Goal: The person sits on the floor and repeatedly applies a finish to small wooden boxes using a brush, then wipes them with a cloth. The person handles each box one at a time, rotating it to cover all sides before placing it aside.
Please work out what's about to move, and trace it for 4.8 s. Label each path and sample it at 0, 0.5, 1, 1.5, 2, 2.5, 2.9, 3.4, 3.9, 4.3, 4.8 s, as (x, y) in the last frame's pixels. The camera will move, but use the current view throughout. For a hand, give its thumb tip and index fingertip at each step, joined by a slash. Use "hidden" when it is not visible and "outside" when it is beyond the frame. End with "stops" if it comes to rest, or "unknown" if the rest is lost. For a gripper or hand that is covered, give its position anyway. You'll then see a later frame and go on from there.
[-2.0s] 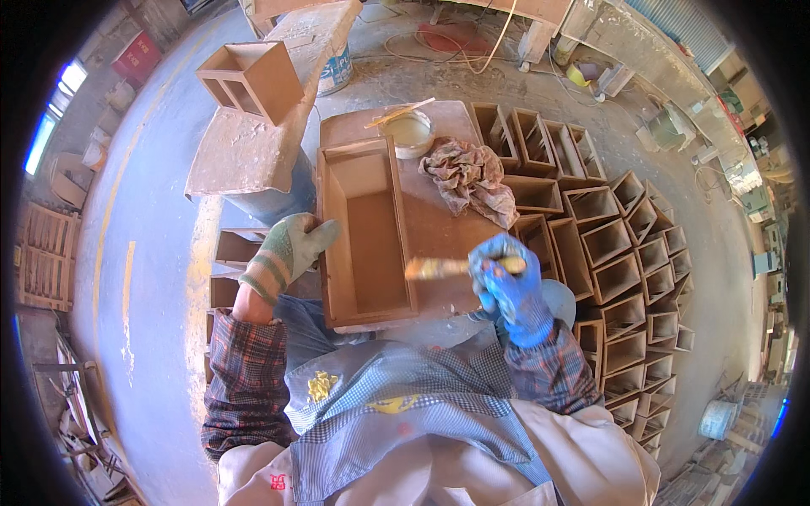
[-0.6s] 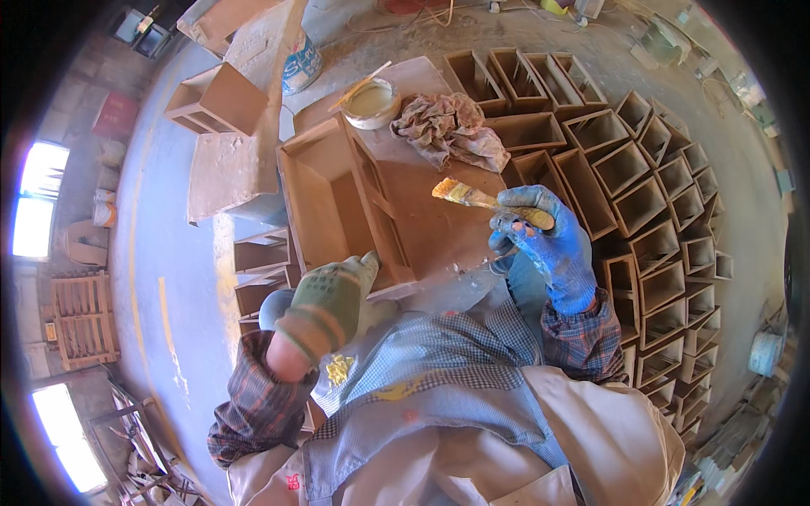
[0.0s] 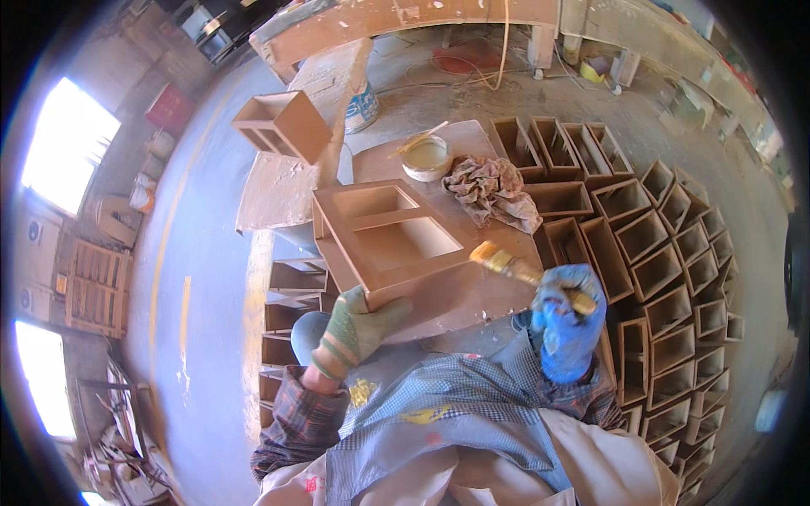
wooden box with two windows: (390, 247) (396, 251) (391, 249) (363, 226) (356, 236) (364, 238) (384, 261) (372, 255) (386, 251) (383, 241) (379, 238)
paintbrush: (532, 276) (451, 298) (504, 266) (446, 308) (472, 239) (508, 226) (547, 219) (515, 207) (447, 131) (431, 146) (430, 150)
left hand: (405, 307)/(408, 290) (415, 309)/(416, 296) (404, 304)/(407, 289) (320, 231)/(331, 210) (308, 239)/(322, 219) (307, 243)/(324, 225) (357, 254)/(364, 240) (455, 295)/(436, 289) (478, 308)/(456, 286) (417, 271)/(408, 248) (397, 274)/(393, 251)
right hand: (541, 302)/(550, 276) (464, 325)/(468, 301) (513, 287)/(522, 270) (472, 333)/(481, 314) (497, 268)/(499, 248) (522, 254)/(526, 237) (570, 236)/(562, 221) (546, 216)/(546, 198) (460, 140)/(456, 134) (440, 155)/(447, 145) (450, 167)/(468, 142)

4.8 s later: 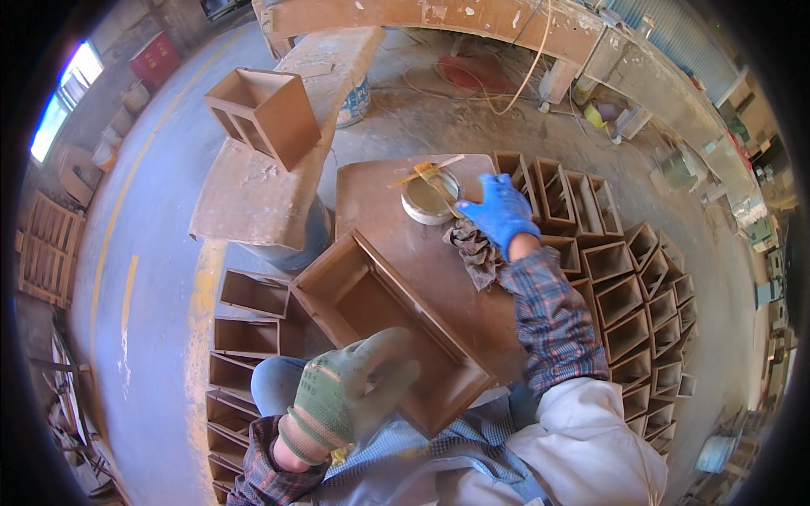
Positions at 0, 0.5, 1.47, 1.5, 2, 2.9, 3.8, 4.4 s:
wooden box with two windows: (386, 323) (397, 328) (376, 328) (376, 326) (369, 330) (397, 309) (396, 305) (399, 319)
stained cloth rag: (477, 250) (505, 279) (425, 262) (422, 264) (430, 314) (526, 391) (436, 401) (516, 455)
left hand: (408, 374)/(402, 342) (458, 410)/(446, 374) (375, 430)/(394, 405) (375, 430)/(395, 405) (384, 431)/(397, 410) (447, 393)/(437, 335) (401, 383)/(415, 353) (402, 372)/(425, 345)
right hand: (458, 212)/(481, 184) (503, 284)/(505, 266) (422, 258)/(419, 234) (416, 258)/(414, 235) (431, 323)/(413, 306) (506, 386)/(518, 359) (420, 402)/(418, 384) (525, 438)/(545, 392)

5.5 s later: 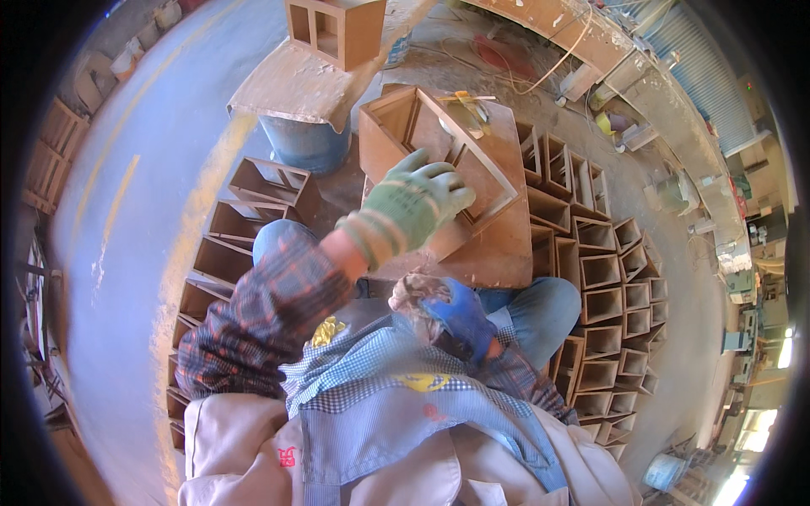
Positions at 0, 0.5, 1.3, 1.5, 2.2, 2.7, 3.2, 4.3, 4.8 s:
wooden box with two windows: (437, 162) (427, 171) (431, 167) (424, 159) (420, 160) (453, 186) (453, 180) (452, 177) (461, 179)
stained cloth rag: (419, 304) (402, 281) (364, 125) (367, 122) (335, 197) (334, 191) (398, 224) (411, 163) (390, 205)
left hand: (442, 217)/(464, 199) (397, 265)/(397, 246) (360, 115)/(355, 110) (360, 113)/(355, 107) (368, 160)/(368, 156) (334, 170)/(333, 167) (408, 227)/(407, 215) (406, 163)/(405, 156) (393, 205)/(393, 198)
right hand: (425, 299)/(429, 281) (459, 283)/(459, 258) (500, 241)/(484, 224) (487, 228)/(476, 204) (444, 216)/(444, 181) (507, 231)/(503, 196) (468, 209)/(471, 181) (475, 230)/(465, 203) (468, 225)/(463, 198)

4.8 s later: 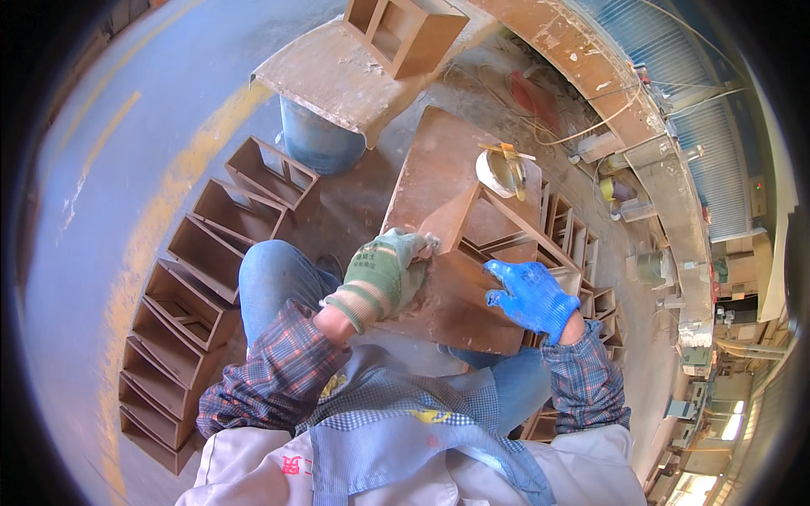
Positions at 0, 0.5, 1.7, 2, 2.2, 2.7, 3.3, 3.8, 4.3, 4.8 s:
wooden box with two windows: (496, 250) (502, 258) (576, 306) (573, 300) (573, 295) (562, 273) (538, 255) (482, 214) (70, 307) (126, 491)
stained cloth rag: (419, 259) (364, 181) (425, 217) stops
left hand: (424, 262)/(424, 252) (361, 153)/(358, 128) (497, 351)/(502, 285) (460, 335)/(458, 279) (454, 330)/(453, 276) (444, 316)/(441, 291) (405, 294)/(409, 271) (390, 285)/(394, 264) (112, 385)/(116, 382) (152, 503)/(151, 497)
right hand: (490, 298)/(489, 266) (542, 279)/(551, 234) (618, 372)/(643, 350) (623, 383)/(655, 364) (622, 380)/(654, 361) (628, 361)/(659, 339) (606, 348)/(648, 307) (672, 306)/(676, 270) (563, 258)/(555, 224) (476, 267)/(461, 232)

